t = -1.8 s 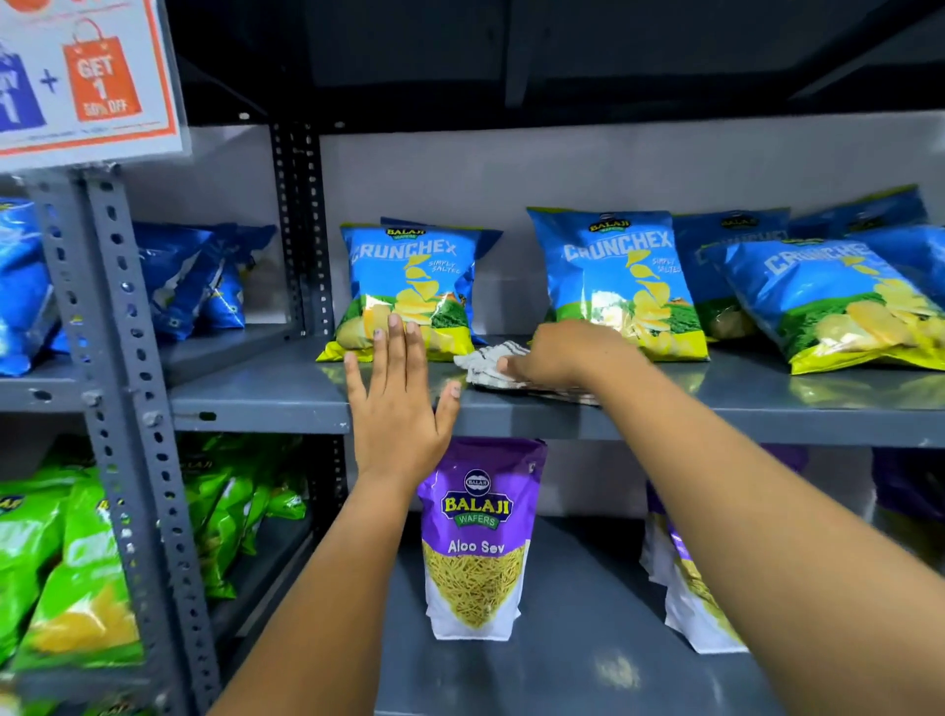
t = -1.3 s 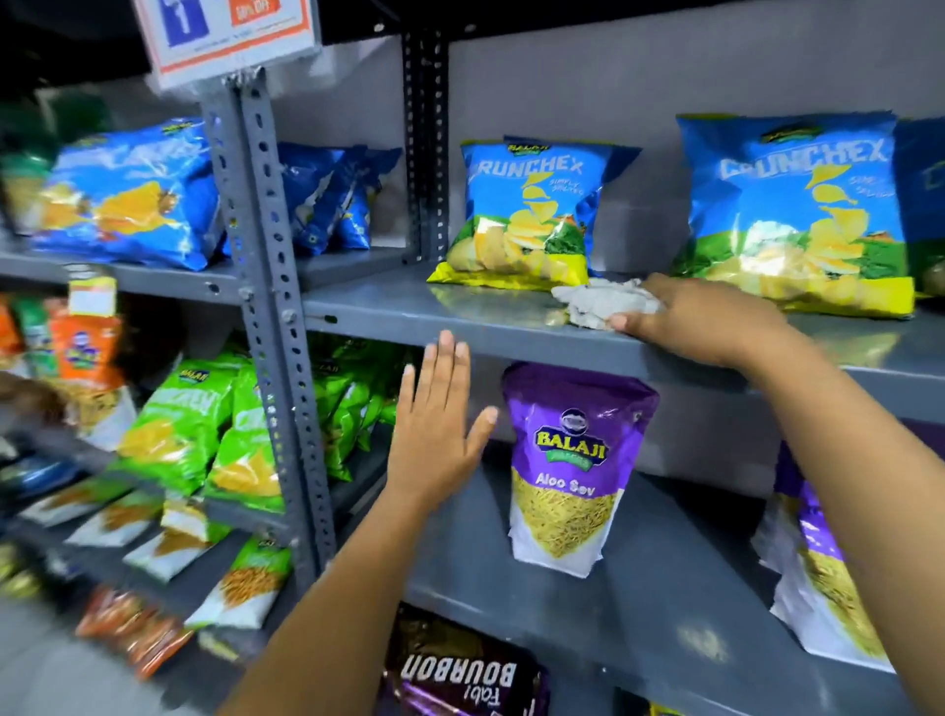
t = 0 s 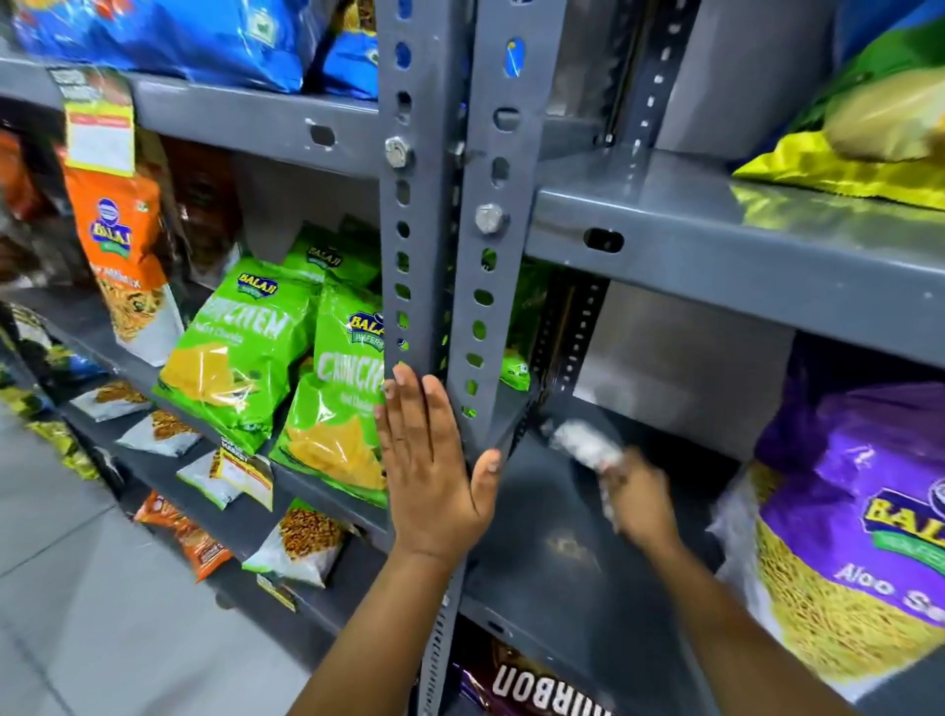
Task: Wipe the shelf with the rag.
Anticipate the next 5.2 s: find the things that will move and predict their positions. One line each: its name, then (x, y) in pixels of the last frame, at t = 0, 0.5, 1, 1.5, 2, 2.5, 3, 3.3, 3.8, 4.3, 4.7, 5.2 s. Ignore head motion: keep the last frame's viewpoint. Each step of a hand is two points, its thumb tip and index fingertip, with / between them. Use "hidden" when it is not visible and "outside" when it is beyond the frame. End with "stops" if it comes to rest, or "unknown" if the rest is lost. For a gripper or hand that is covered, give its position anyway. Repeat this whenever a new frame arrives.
checkered rag: (591, 450) (590, 426) (551, 530) (566, 624) (555, 621) (545, 635) (643, 647) outside outside outside outside outside
left hand: (489, 438)/(424, 371) (490, 437)/(427, 369) (487, 435)/(424, 371) (486, 430)/(421, 366) (495, 432)/(425, 369) (492, 435)/(424, 374) (616, 608)/(577, 551) (580, 607)/(559, 570) (718, 671)/(680, 607) (697, 637)/(661, 579) (687, 639)/(657, 583) (701, 637)/(663, 577)
right hand: (607, 471)/(609, 467) (601, 444)/(607, 430) (572, 520)/(540, 505) (602, 605)/(558, 602) (603, 627)/(560, 626) (510, 564)/(514, 517) (598, 711)/(604, 605) outside/(699, 666) outside outside (892, 588)/(929, 574) outside

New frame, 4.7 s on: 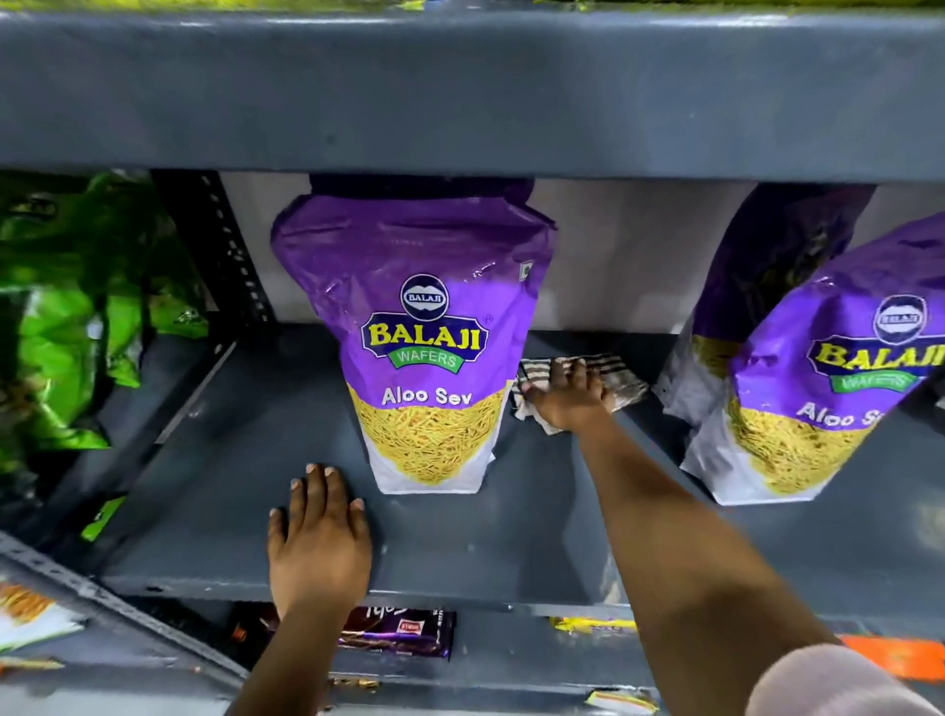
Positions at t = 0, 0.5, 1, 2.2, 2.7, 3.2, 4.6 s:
checkered rag: (576, 387) (610, 499) (532, 475) (580, 510) (572, 378) (641, 489) (902, 555)
left hand: (350, 504)/(327, 468) (350, 498)/(324, 462) (350, 499)/(325, 463) (349, 500)/(322, 464) (365, 511)/(345, 501) (350, 506)/(327, 473) (697, 522)/(627, 482)
right hand: (526, 384)/(560, 361) (559, 503)/(576, 464) (482, 493)/(537, 448) (574, 546)/(574, 495) (528, 393)/(552, 365) (580, 498)/(623, 475) (872, 623)/(827, 569)

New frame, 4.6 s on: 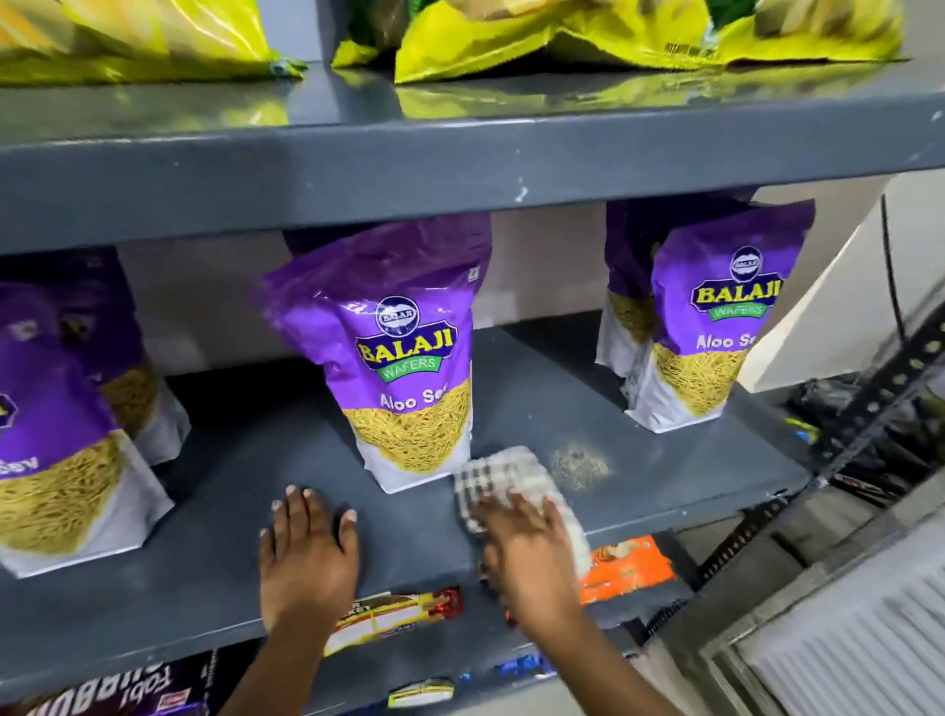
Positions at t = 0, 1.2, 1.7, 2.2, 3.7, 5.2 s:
checkered rag: (517, 499) (533, 378) (580, 455) (632, 470) (522, 402) (752, 477)
left hand: (346, 518)/(305, 495) (357, 519)/(316, 505) (351, 523)/(307, 495) (351, 519)/(308, 497) (363, 524)/(320, 518) (343, 518)/(306, 485)
right hand: (486, 564)/(470, 527) (512, 383)/(545, 367) (552, 463)/(598, 438) (594, 487)/(624, 459) (492, 417)/(487, 386) (717, 495)/(713, 480)

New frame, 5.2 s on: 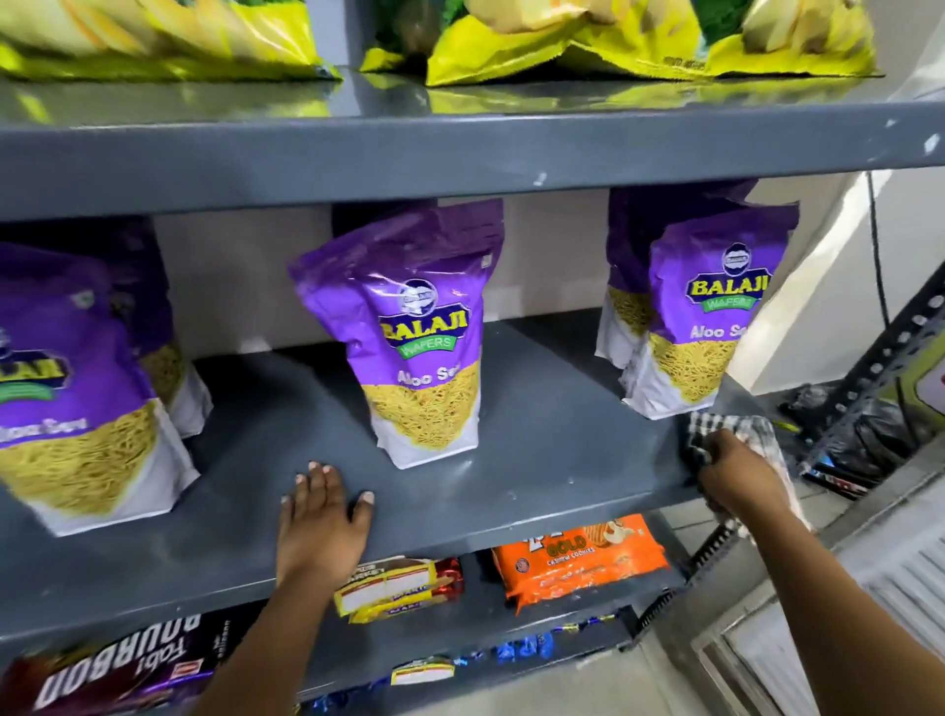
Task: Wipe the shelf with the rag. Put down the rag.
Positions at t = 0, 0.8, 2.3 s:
checkered rag: (741, 458) (203, 549) outside
left hand: (361, 488)/(326, 457) outside outside
right hand: (709, 474)/(706, 461) (160, 615)/(144, 535) outside

